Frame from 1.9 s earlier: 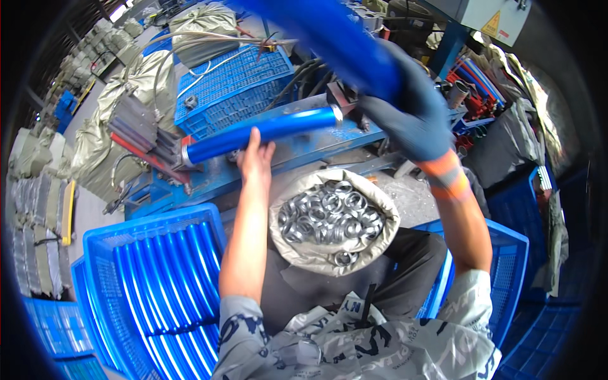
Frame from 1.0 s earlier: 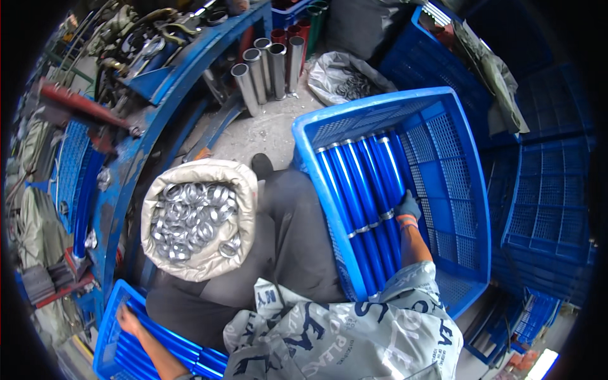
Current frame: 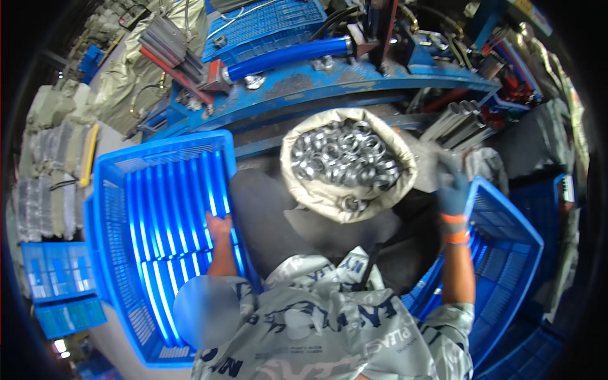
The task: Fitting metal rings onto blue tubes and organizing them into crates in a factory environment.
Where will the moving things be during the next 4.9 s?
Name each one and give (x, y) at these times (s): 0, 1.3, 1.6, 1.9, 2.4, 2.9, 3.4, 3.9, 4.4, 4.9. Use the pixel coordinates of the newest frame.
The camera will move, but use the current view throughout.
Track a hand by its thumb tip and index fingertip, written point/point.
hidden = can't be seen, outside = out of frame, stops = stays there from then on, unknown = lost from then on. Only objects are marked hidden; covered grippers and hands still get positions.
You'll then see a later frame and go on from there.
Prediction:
blue metal tube: (216, 201) (239, 169) (265, 197) (259, 201) (262, 203) (256, 207) (238, 166) (228, 200) (250, 190) (247, 182)
silver metal ring: hidden (360, 171) (360, 175) (354, 182) (351, 182) (375, 185) (279, 117) (158, 191) (164, 205) (172, 200)
silver metal ring: hidden hidden hidden hidden hidden hidden hidden (356, 167) (346, 177) (330, 170)
left hand: (226, 215)/(205, 212) (236, 189)/(221, 164) (258, 209)/(260, 174) (257, 216)/(265, 180) (263, 218)/(273, 183) (265, 228)/(275, 182) (247, 198)/(231, 168) (206, 195)/(222, 183) (230, 194)/(236, 180) (225, 189)/(237, 174)
right hand: (436, 176)/(438, 164) (372, 182)/(365, 153) (378, 182)/(361, 150) (351, 205)/(359, 156) (356, 201)/(356, 163) (374, 207)/(375, 162) (349, 168)/(357, 150) (350, 167)/(348, 164) (343, 197)/(345, 163) (330, 194)/(336, 153)

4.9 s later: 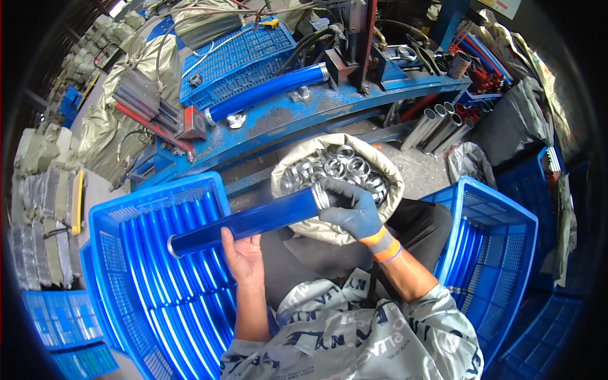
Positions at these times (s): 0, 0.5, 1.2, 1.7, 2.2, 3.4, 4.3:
blue metal tube: (266, 89) (266, 89) (271, 38) (468, 158) (531, 242) (462, 252) hidden
blue metal tube: (245, 223) (232, 192) (227, 179) (264, 91) stops
silver metal ring: (172, 246) (185, 226) (170, 215) (202, 117) stops
silver metal ring: (320, 198) (280, 156) (285, 144) (325, 71) stops
left hand: (224, 231)/(232, 215) (212, 207)/(226, 194) (226, 197)/(229, 188) (261, 90)/(261, 101) (256, 99)/(259, 107) (213, 235)/(204, 231) (242, 249)/(233, 247)
right hand: (325, 222)/(324, 181) (318, 263)/(311, 266) (324, 97)/(325, 64) (433, 212)/(439, 192) (495, 251)/(503, 243) (476, 220)/(478, 212) (384, 198)/(376, 172)

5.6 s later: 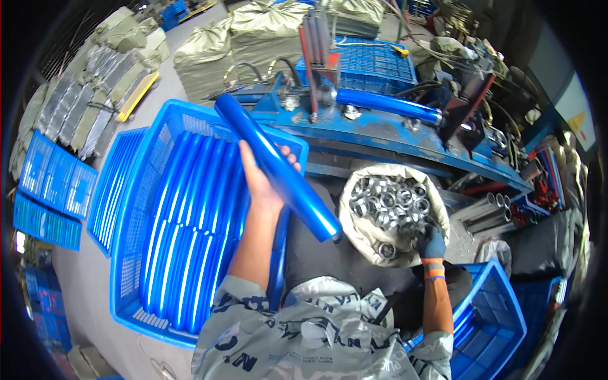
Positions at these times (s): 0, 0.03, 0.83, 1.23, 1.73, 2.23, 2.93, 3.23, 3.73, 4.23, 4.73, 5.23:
blue metal tube: (389, 104) (389, 104) (389, 104) (389, 104) (389, 104) (389, 104) (389, 104) (389, 104) (389, 104) (389, 104) (379, 105) (560, 159)
blue metal tube: (275, 166) (280, 165) (416, 190) (422, 215) (403, 217) (380, 170) (365, 202) (374, 209) (367, 202) (347, 175) (309, 184) (389, 104)
silver metal ring: (439, 117) (439, 117) (439, 117) (439, 117) (439, 117) (439, 117) (439, 117) (439, 117) (439, 117) (439, 117) (434, 121) (484, 217)
silver metal ring: hidden hidden (435, 232) (423, 234) (425, 229) (315, 83) (248, 181) (249, 177) (248, 170) (257, 172) (234, 190) (311, 99)
silver metal ring: hidden hidden (423, 242) (405, 255) (410, 256) (411, 233) (404, 226) (405, 227) (400, 223) (399, 188) (377, 196) (441, 122)
silver metal ring: hidden hidden (436, 259) (409, 265) (416, 267) (411, 243) (407, 240) (412, 260) (406, 250) (402, 216) hidden hidden
left hand: (238, 147)/(273, 147) (241, 148)/(275, 145) (338, 214)/(337, 175) (324, 218)/(346, 188) (318, 224)/(346, 198) (325, 188)/(319, 165) (287, 183)/(299, 179) (298, 191)/(311, 186) (306, 192)/(314, 186) (296, 184)/(309, 179) (289, 199)/(300, 196) (368, 106)/(365, 110)
right hand: (419, 234)/(425, 227) (420, 233)/(425, 226) (439, 248)/(418, 212) (401, 245)/(415, 211) (409, 242)/(413, 212) (411, 232)/(407, 225) (413, 236)/(401, 229) (403, 244)/(408, 219) (394, 240)/(402, 213) (401, 220)/(405, 208) (404, 118)/(406, 105) (508, 204)/(517, 186)

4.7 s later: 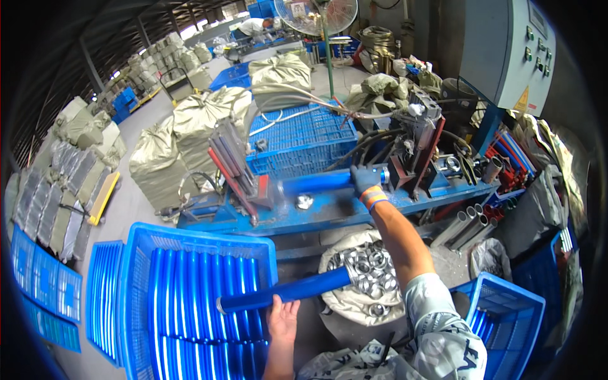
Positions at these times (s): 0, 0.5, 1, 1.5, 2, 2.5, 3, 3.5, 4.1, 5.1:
blue metal tube: (328, 180) (516, 176) (535, 306) (478, 352) (477, 344) hidden hidden hidden hidden hidden
blue metal tube: (283, 292) (336, 185) stops
blue metal tube: hidden hidden hidden hidden hidden hidden outside outside (194, 373) (336, 313)
silver metal ring: (385, 176) (453, 265) hidden hidden hidden hidden hidden hidden hidden hidden
silver metal ring: (219, 305) (270, 197) (273, 192) hidden hidden hidden (282, 190) stops
silver metal ring: (350, 275) (397, 176) (385, 176) hidden hidden hidden (386, 176) stops
silver metal ring: hidden hidden hidden hidden hidden hidden hidden hidden (413, 271) (392, 291)
left hand: (272, 296)/(281, 289) (318, 185)/(317, 187) (318, 179)/(318, 189) (249, 253)/(237, 250) (272, 267)/(250, 263) (297, 286)/(285, 274) (267, 318)/(254, 312) outside/(208, 379) (201, 376)/(182, 368) (314, 326)/(315, 295)
right hand: (356, 181)/(354, 167) (474, 240)/(480, 213) (504, 334)/(516, 325) (464, 373)/(472, 372) (455, 345)/(468, 348) (457, 285)/(459, 276) (410, 286)/(407, 264) (421, 273)/(417, 259) (411, 274)/(410, 270) (409, 293)/(386, 291)

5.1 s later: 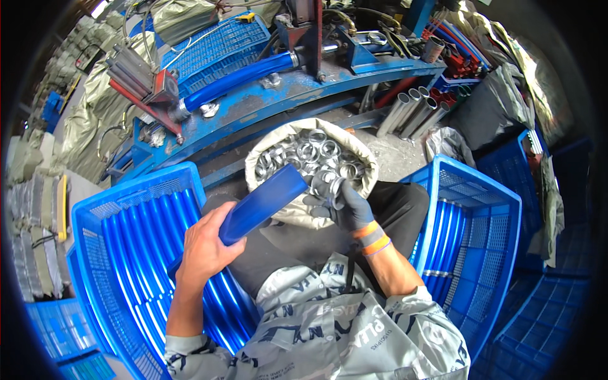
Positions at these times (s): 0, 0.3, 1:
silver metal ring: (325, 183) (322, 194) (304, 180)
silver metal ring: (337, 194) (351, 218) (343, 209)
right hand: (345, 183)/(318, 184) (329, 210)/(314, 181) (324, 201)/(317, 180)

